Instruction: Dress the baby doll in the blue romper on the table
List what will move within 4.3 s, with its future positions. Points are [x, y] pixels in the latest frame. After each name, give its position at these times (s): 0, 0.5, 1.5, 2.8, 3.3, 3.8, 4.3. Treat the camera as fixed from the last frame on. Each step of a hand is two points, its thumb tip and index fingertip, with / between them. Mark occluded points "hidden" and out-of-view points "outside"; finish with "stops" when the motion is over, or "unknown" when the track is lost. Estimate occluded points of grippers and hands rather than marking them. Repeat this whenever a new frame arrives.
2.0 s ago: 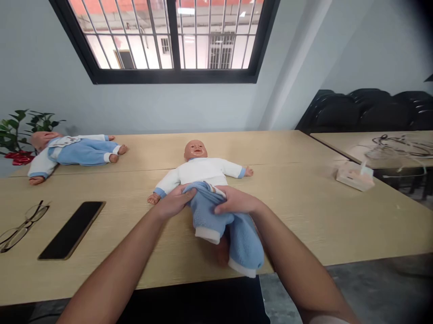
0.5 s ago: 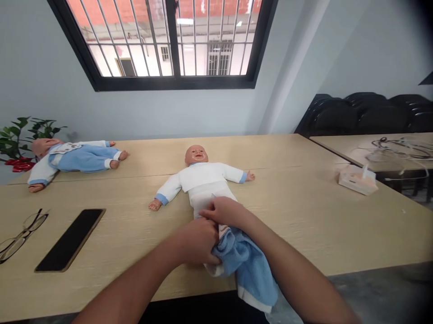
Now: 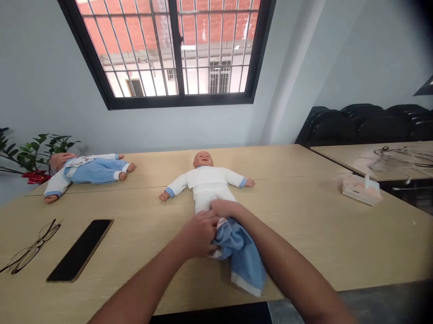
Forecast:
baby doll in white top: [210, 187] [211, 185] [213, 181] stops
blue romper: [238, 248] [243, 252] [219, 236] [218, 231] [212, 227] [208, 216] [217, 200]
left hand: [219, 246]/[218, 233] [218, 257]/[224, 244] [194, 202]/[191, 203] [199, 206]/[207, 192] [197, 204]/[195, 196] [191, 197]/[191, 190] [205, 216]/[205, 202]

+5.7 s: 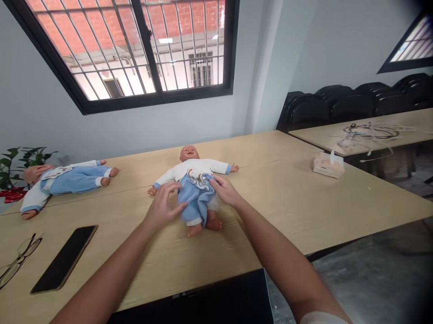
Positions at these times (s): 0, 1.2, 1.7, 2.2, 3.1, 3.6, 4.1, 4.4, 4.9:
blue romper: [196, 198] [199, 200] [200, 202] [199, 199] [202, 196] [209, 210] [204, 208] [204, 204] [207, 199]
left hand: [187, 204]/[183, 186] [203, 195]/[205, 184] [204, 197]/[208, 187] [204, 191]/[205, 186] [202, 197]/[208, 186] [208, 214]/[211, 217] [194, 203]/[193, 196] [192, 201]/[193, 208] [199, 205]/[204, 199]
right hand: [208, 179]/[204, 181] [206, 183]/[204, 184] [204, 192]/[200, 189] [216, 185]/[221, 192] [216, 185]/[213, 174] [213, 180]/[209, 172] [199, 191]/[203, 172] [200, 188]/[209, 169] [204, 182]/[210, 171]

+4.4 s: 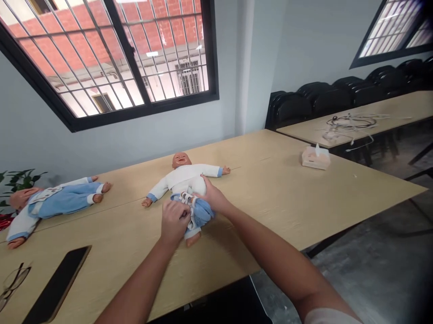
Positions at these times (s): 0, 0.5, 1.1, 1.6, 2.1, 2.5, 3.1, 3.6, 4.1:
baby doll in white top: [188, 184] [187, 185] [184, 185] [187, 186] [187, 184] [188, 185] [180, 188] [180, 190] [184, 199]
blue romper: [198, 211] [200, 205] [200, 201] [198, 195] [197, 198] [201, 205] [198, 204] [204, 202] [211, 208]
left hand: [186, 209]/[187, 215] [193, 212]/[197, 205] [197, 211]/[193, 201] [201, 221]/[199, 211] [217, 233]/[221, 218] [186, 204]/[184, 201] [178, 201]/[181, 198] [185, 212]/[181, 215] [176, 204]/[176, 206]
right hand: [193, 194]/[201, 174] [196, 188]/[203, 176] [199, 183]/[189, 189] [211, 180]/[211, 179] [203, 193]/[205, 180] [205, 197]/[203, 182] [203, 239]/[202, 225] [217, 225]/[219, 220] [248, 267]/[250, 261]

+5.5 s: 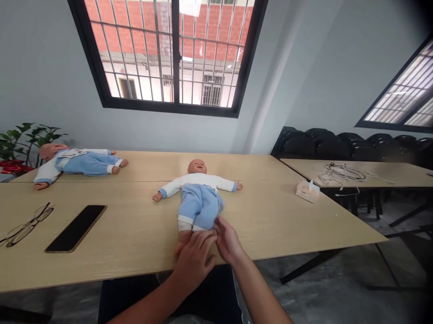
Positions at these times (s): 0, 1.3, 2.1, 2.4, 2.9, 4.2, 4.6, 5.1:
baby doll in white top: [200, 190] [190, 193] [194, 192] stops
blue romper: [200, 205] [182, 204] [196, 205] [201, 205] stops
left hand: [210, 255]/[218, 238] [155, 222]/[155, 219] [205, 267]/[200, 253] [182, 215]/[185, 208] [186, 194]/[183, 195] [181, 194]/[181, 192] [180, 189]/[181, 188] [182, 191]/[182, 186]
right hand: [218, 216]/[214, 213] [206, 208]/[207, 212] unknown

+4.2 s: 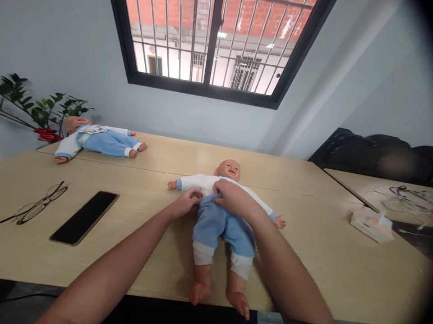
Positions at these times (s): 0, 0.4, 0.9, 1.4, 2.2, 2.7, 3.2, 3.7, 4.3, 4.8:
left hand: [202, 199]/[202, 196] [202, 193]/[203, 191] [204, 196]/[204, 190] [203, 193]/[202, 186] [203, 193]/[203, 194] [206, 196]/[205, 192] [207, 195]/[206, 192] [195, 189]/[198, 186] [195, 192]/[194, 186] [194, 193]/[194, 191]
right hand: [216, 199]/[216, 196] [210, 210]/[215, 203] [215, 198]/[214, 189] [219, 196]/[222, 192] [220, 188]/[218, 190] [218, 185]/[215, 188] [216, 187]/[211, 186] [217, 195]/[214, 188] [215, 194]/[219, 190] [195, 181]/[192, 177]

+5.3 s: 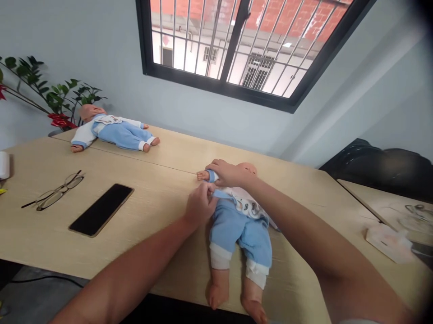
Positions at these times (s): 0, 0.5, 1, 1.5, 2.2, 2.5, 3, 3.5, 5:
blue romper: [239, 228] [242, 233] [244, 236] [243, 232] [242, 232] [241, 233] [242, 234] [241, 233] [238, 228]
left hand: [214, 194]/[212, 193] [215, 193]/[215, 191] [214, 194]/[215, 191] [221, 204]/[219, 210] [213, 194]/[214, 187] [211, 192]/[214, 189] [213, 189]/[213, 187] [212, 186]/[211, 186] [204, 195]/[204, 193]
right hand: [214, 183]/[206, 173] [230, 191]/[220, 191] [232, 192]/[220, 190] [239, 186]/[228, 178] [231, 192]/[220, 188] [229, 194]/[217, 193] [223, 192]/[226, 195] [212, 189]/[217, 192] [234, 182]/[239, 188]

